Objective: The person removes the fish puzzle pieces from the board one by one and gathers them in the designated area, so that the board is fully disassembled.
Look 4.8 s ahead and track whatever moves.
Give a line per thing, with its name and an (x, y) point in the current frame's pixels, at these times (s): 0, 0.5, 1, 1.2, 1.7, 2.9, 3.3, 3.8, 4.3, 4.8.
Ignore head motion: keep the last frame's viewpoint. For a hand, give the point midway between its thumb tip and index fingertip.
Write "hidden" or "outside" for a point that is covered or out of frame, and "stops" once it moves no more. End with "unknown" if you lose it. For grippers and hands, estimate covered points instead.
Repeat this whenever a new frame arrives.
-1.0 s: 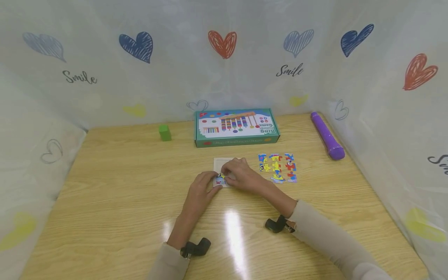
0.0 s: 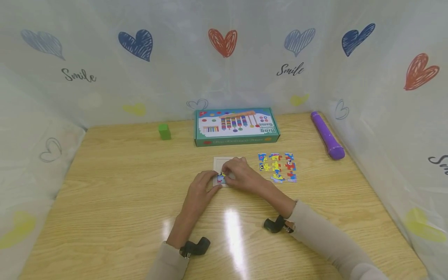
light blue fish puzzle piece: (221, 178) (224, 178) (226, 177) (228, 177) (231, 176) (237, 175) (241, 175) (246, 176) (249, 176) (252, 176)
right hand: (223, 177) (226, 176) (228, 175) (229, 175) (233, 174) (240, 174) (243, 174) (249, 174) (252, 175) (255, 175)

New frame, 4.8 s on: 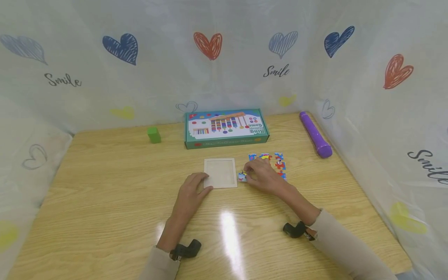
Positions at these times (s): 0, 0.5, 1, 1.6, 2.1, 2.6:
light blue fish puzzle piece: (242, 177) (245, 177) (249, 178) (251, 177) stops
right hand: (245, 175) (248, 176) (252, 176) (253, 175) (256, 175) (257, 175)

